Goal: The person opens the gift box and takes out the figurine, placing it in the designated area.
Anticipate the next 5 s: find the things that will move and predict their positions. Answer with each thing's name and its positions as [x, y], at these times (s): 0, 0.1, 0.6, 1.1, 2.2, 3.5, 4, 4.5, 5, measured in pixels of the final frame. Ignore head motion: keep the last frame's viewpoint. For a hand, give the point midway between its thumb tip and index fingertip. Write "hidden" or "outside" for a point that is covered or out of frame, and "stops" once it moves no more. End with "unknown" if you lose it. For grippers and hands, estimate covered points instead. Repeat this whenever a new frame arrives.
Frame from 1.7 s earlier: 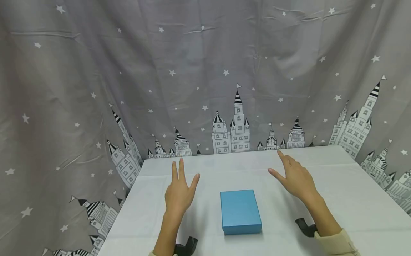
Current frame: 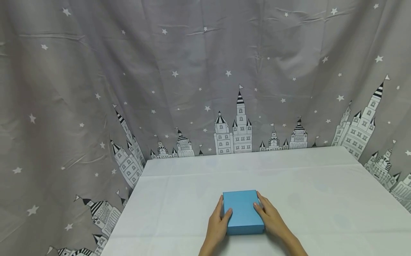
blue gift box lid: [243, 209] [243, 209] [244, 209] [243, 207] [237, 199] [228, 187] [226, 185] stops
left hand: [218, 200] [218, 200] [218, 199] [218, 197] [213, 189] [209, 186] [204, 185] [207, 189] [207, 194]
right hand: [247, 195] [247, 196] [247, 196] [247, 194] [242, 185] [232, 185] stops

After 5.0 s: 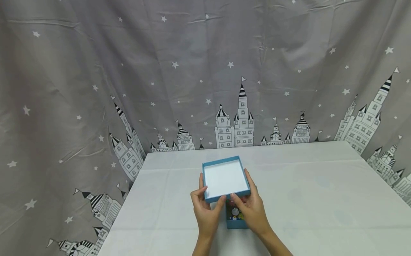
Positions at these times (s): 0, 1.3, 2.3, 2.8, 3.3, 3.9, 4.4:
blue gift box lid: [225, 178] [194, 198] [195, 208] stops
left hand: [208, 190] [177, 199] [179, 209] [181, 213] [181, 214] [179, 200] [205, 190]
right hand: [231, 181] [201, 202] [200, 211] [201, 216] [203, 219] [200, 235] [222, 209]

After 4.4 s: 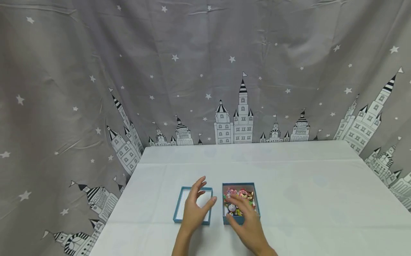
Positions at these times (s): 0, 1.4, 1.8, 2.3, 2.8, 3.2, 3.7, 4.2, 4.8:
left hand: [203, 186] [226, 199] [224, 201] stops
right hand: [219, 206] [244, 198] [244, 194] [237, 185] [226, 190] stops

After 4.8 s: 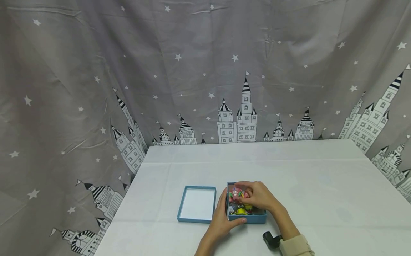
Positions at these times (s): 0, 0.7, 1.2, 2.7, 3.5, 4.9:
small pink and green flower figurine: [236, 193] [251, 184] [275, 182] [286, 190] stops
right hand: [229, 192] [244, 182] [267, 181] [280, 185] [249, 185] [241, 195]

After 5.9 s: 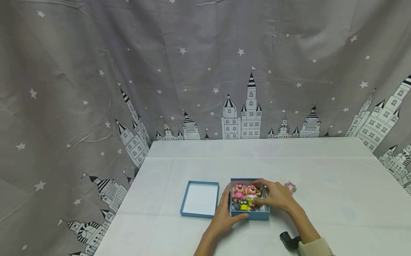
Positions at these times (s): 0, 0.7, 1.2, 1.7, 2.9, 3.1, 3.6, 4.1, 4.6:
pink bear figurine in yellow outfit: [252, 196] [256, 189] [286, 179] [309, 182] [308, 185] stops
right hand: [244, 192] [248, 185] [278, 174] [301, 177] [301, 181] [301, 181] [301, 179] [278, 175] [249, 191]

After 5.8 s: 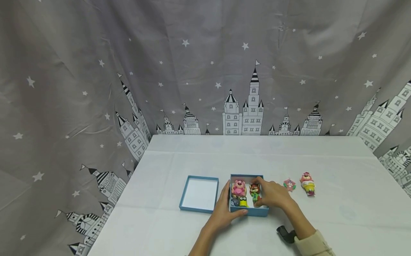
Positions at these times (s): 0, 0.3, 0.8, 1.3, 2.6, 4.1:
fox figurine in green shirt: [255, 193] [255, 193] [255, 194] [256, 193] [254, 189] [331, 181]
right hand: [245, 194] [246, 194] [246, 194] [247, 194] [245, 189] [320, 181]

